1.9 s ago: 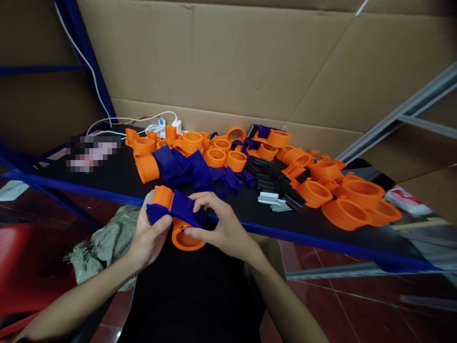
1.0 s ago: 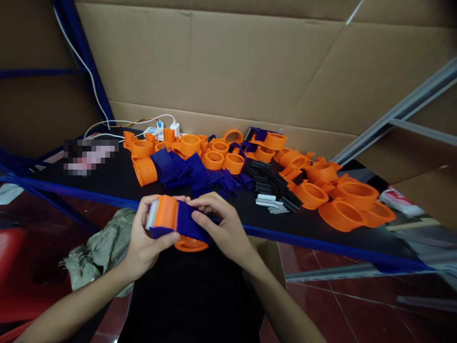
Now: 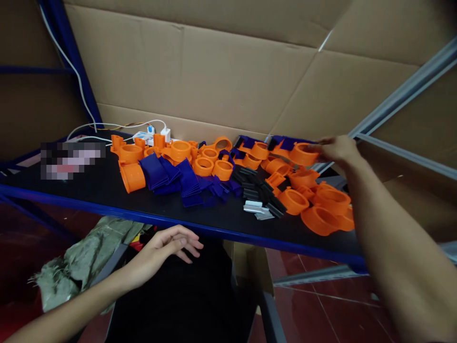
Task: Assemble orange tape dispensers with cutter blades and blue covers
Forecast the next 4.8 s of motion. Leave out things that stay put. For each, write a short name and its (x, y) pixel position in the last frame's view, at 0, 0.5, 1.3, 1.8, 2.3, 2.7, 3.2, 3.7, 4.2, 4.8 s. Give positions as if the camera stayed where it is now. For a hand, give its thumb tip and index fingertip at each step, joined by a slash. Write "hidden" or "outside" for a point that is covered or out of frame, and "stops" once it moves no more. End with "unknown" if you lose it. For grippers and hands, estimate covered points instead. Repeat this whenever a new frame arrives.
orange tape dispenser with blue cover: (294, 152) (257, 141) (210, 133) (207, 140) stops
orange dispenser body: (208, 153) (208, 153) (208, 153) (208, 153) (204, 151) (204, 144) (213, 129) (174, 252) (166, 267) (168, 279)
left hand: (187, 237)/(199, 238) (192, 243)/(201, 248) (195, 252)/(203, 255) (196, 253)/(204, 256) (196, 256)/(204, 259) (196, 256)/(205, 259) (192, 246)/(204, 247) (162, 214)/(174, 201) (180, 225)/(184, 219) (186, 230)/(191, 226)
right hand: (304, 144)/(310, 144) (270, 131)/(272, 134) (219, 122)/(222, 119) (222, 143)/(224, 141) (210, 154)/(205, 153) (212, 135)/(205, 135) (229, 128)/(222, 123) (190, 297)/(179, 280) (216, 219)/(208, 209) (257, 208)/(251, 203)

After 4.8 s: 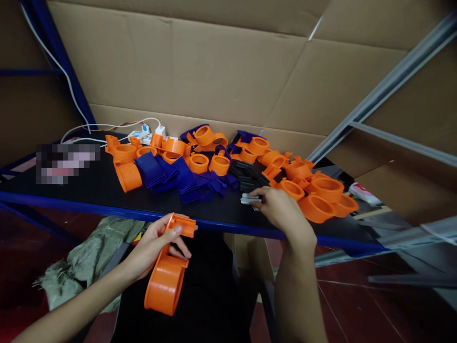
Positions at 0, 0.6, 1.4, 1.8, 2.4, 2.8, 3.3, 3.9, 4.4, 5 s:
serrated metal cutter blade: hidden hidden (241, 199) (240, 200) (238, 200) (238, 199) (236, 200) (234, 201) (188, 222) (185, 223)
left hand: (186, 224)/(190, 221) (187, 226)/(192, 223) (188, 228)/(193, 224) (189, 229)/(194, 225) (189, 229)/(194, 224) (189, 230)/(194, 226) (190, 229)/(194, 228) (191, 231)/(194, 227) (189, 231)/(191, 224) (191, 236)/(192, 230)
right hand: (255, 200)/(249, 196) (254, 199)/(251, 198) (249, 202)/(248, 203) (243, 203)/(248, 202) (246, 202)/(245, 203) (245, 199)/(248, 201) (241, 199)/(252, 204) (237, 199)/(243, 204) (193, 219)/(199, 225) (188, 221)/(195, 226)

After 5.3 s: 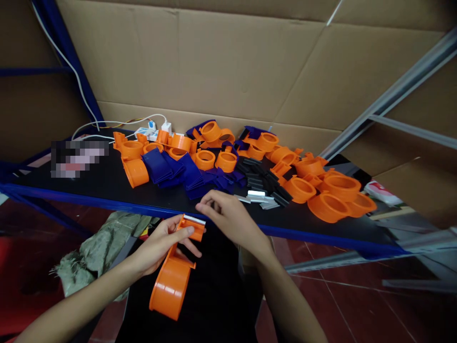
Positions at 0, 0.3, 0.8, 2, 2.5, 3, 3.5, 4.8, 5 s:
orange dispenser body: (173, 272) (173, 272) (174, 270) (176, 263) (170, 261) (166, 263) (169, 265) (171, 260) (172, 260)
serrated metal cutter blade: (194, 219) (195, 221) (194, 218) (180, 209) (175, 206) (175, 207) (178, 209) (173, 206) (171, 205)
black plastic strip: hidden (282, 194) (283, 194) (180, 215) (174, 212) (174, 213) (177, 215) (173, 211) (171, 209)
small blue end cap: hidden hidden hidden hidden hidden hidden (224, 184) (192, 206) (191, 206)
left hand: (195, 228)/(198, 224) (196, 227)/(200, 225) (196, 226)/(199, 225) (189, 221)/(188, 212) (182, 216)/(183, 212) (182, 216)/(184, 214) (184, 217)/(185, 214) (182, 214)/(180, 206) (180, 213)/(180, 206)
right hand: (202, 204)/(205, 207) (284, 197)/(287, 191) (283, 199)/(279, 191) (188, 212)/(192, 214) (191, 222)/(183, 216) (227, 190)/(225, 184) (222, 188)/(220, 181) (193, 214)/(188, 197) (195, 212)/(188, 195)

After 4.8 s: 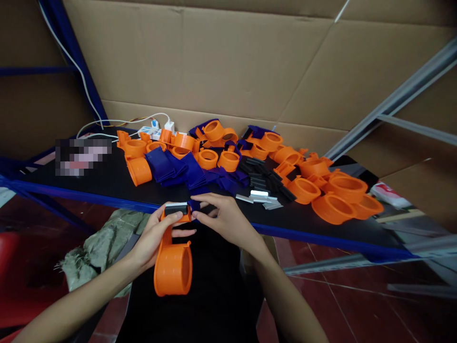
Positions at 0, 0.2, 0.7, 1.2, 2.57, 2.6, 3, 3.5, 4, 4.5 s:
orange dispenser body: (173, 257) (175, 257) (172, 262) (171, 262) (166, 262) (166, 262) (164, 262) (166, 261) (174, 263) (189, 263)
small blue end cap: (194, 205) (193, 205) (185, 212) (189, 211) (187, 214) (187, 214) (187, 214) (187, 213) (187, 213) (196, 209)
left hand: (185, 213)/(183, 204) (182, 211)/(183, 204) (178, 211)/(176, 208) (179, 210)/(177, 211) (181, 211)/(183, 209) (181, 211)/(183, 209) (180, 210)/(185, 211) (183, 216)/(183, 209) (185, 215)/(183, 213) (170, 210)/(186, 193)
right hand: (195, 212)/(190, 196) (198, 211)/(191, 194) (194, 216)/(182, 205) (194, 221)/(183, 202) (190, 224)/(185, 208) (190, 224)/(185, 208) (190, 224)/(184, 207) (188, 224)/(184, 206) (192, 224)/(191, 221) (197, 219)/(197, 212)

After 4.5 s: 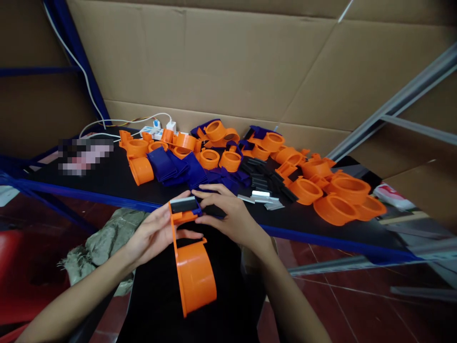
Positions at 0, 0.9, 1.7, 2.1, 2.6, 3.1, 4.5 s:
orange dispenser body: (191, 262) (193, 249) (187, 237) (191, 230) (191, 228) (190, 229) (175, 230)
serrated metal cutter blade: (182, 199) hidden hidden hidden hidden hidden (159, 229)
small blue end cap: (198, 209) hidden (167, 204) (162, 203) (156, 201) (156, 200) (163, 251)
blue plastic cover: hidden hidden (199, 171) (200, 167) (188, 202) (188, 201) (200, 238)
left hand: (172, 209)/(189, 193) (155, 203)/(184, 193) (176, 205)/(185, 199) (172, 201)/(179, 194) (165, 199)/(172, 194) (160, 198)/(173, 192) (181, 256)/(174, 206)
right hand: (199, 218)/(199, 211) (198, 227)/(194, 219) (200, 169)/(205, 168) (211, 164)/(208, 164) (207, 214)/(202, 217) (203, 212)/(200, 213) (203, 233)/(194, 211)

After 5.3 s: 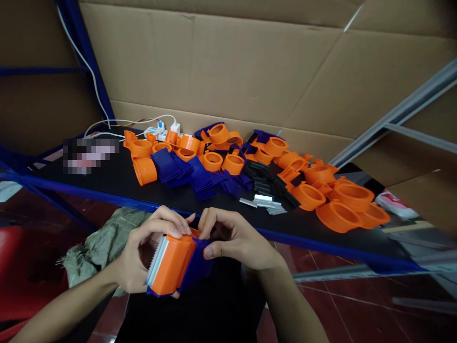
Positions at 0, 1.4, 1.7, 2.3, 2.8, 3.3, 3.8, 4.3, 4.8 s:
orange dispenser body: (174, 263) (228, 201) (250, 149) (239, 152) stops
orange dispenser body: (187, 143) (187, 143) (187, 143) (187, 143) (185, 141) (188, 177) (175, 246) (180, 256) (191, 267)
small blue end cap: (154, 292) (199, 171) hidden hidden hidden hidden hidden hidden hidden
blue plastic cover: (198, 264) (224, 181) (258, 134) (240, 137) stops
serrated metal cutter blade: (248, 202) (248, 202) (248, 202) (248, 202) (248, 202) (248, 202) (248, 202) (249, 198) (211, 224)
left hand: (177, 290)/(181, 239) (186, 222)/(186, 194) (191, 220)/(201, 214) (197, 226)/(207, 233) (200, 231)/(209, 238) (164, 200)/(176, 186) (176, 206)/(186, 203) (189, 217)/(195, 215) (201, 230)/(206, 225)
right hand: (203, 256)/(207, 239) (241, 189)/(235, 181) (260, 149)/(260, 140) (248, 137)/(257, 132) (190, 142)/(191, 138) (200, 199)/(208, 198) (215, 221)/(211, 222) (255, 200)/(248, 199) (217, 225)/(217, 224)

